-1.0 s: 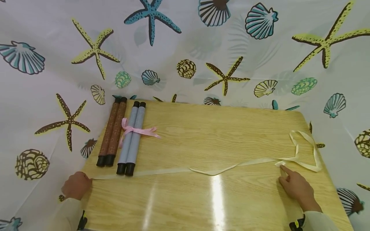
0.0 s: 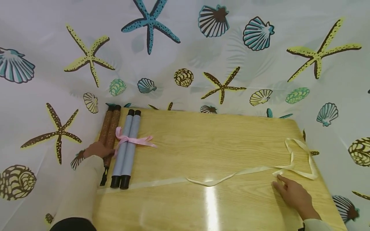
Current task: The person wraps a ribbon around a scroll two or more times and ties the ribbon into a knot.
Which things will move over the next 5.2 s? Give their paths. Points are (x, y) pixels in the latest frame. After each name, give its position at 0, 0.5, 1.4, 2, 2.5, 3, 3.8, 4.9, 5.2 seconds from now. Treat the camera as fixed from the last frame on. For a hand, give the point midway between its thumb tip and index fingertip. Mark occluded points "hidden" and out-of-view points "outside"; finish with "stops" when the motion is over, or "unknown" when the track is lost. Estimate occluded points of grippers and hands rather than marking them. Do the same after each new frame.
brown scroll: (108, 138) (110, 137) (139, 142) (185, 169) (189, 173) stops
pale yellow ribbon: (220, 181) (220, 181) (220, 181) (220, 181) (220, 181) (220, 181) (217, 179) (205, 170) (203, 169)
left hand: (114, 147) (115, 150) (141, 155) (184, 180) (189, 183) unknown
right hand: (271, 175) (272, 176) (272, 175) (272, 175) (272, 175) (273, 175) (269, 174) (274, 169) (271, 161)

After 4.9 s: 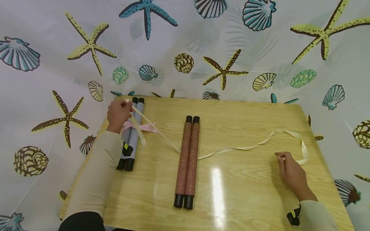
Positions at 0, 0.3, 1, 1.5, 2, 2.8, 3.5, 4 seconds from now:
left hand: (136, 105) (126, 96) (116, 78) (145, 79) (167, 85) (194, 96) (203, 103) (193, 101)
right hand: (275, 155) (272, 147) (267, 127) (250, 117) (238, 104) (216, 105) (200, 105) (201, 105)

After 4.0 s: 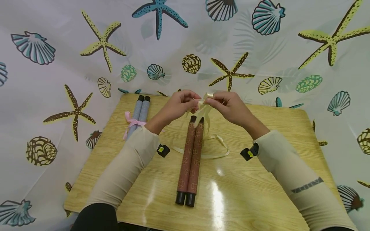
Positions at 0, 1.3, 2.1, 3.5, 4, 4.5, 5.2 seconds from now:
pale yellow ribbon: (205, 156) (207, 157) (202, 125) (193, 159) (193, 160) (193, 160) (193, 147)
left hand: (200, 101) (185, 102) (131, 96) (80, 118) (138, 122) (181, 147) (173, 142)
right hand: (208, 105) (229, 98) (273, 116) (283, 156) (256, 150) (209, 160) (213, 152)

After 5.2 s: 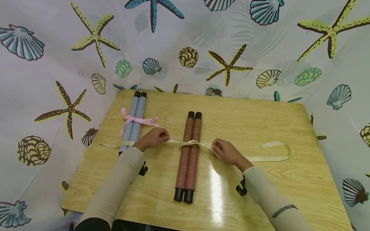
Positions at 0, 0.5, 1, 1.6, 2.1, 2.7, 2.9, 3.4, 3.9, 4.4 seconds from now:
left hand: (171, 139) (157, 142) (159, 127) (170, 121) (173, 123) (168, 128) (170, 128) (188, 121) (186, 125) (173, 121)
right hand: (212, 148) (221, 152) (221, 150) (247, 137) unknown

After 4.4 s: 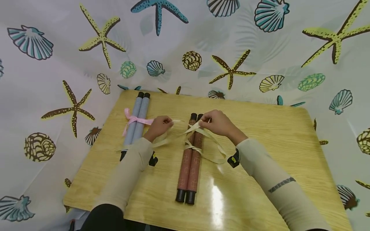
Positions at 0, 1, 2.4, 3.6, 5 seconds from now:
pale yellow ribbon: (193, 144) (189, 141) (190, 143) (186, 149) (195, 146)
left hand: (175, 122) (97, 94) (195, 126) (183, 131) (170, 128)
right hand: (200, 124) (206, 124) (199, 124) (192, 150) (212, 149)

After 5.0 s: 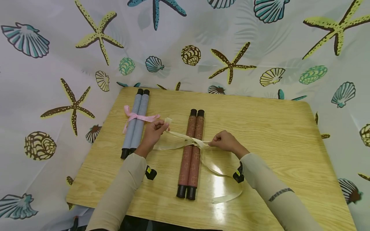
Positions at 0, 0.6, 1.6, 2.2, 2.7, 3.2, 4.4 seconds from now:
brown scroll: (192, 151) (192, 151) (192, 151) (192, 151) (192, 151) (193, 151) (180, 140)
pale yellow ribbon: (195, 142) (195, 143) (195, 144) (195, 144) (195, 145) (198, 147) (186, 135)
left hand: (171, 124) (167, 121) (164, 120) (167, 117) (167, 119) (194, 132) (186, 125)
right hand: (212, 144) (229, 149) (237, 163) (239, 163) (239, 162) (246, 157) (246, 158)

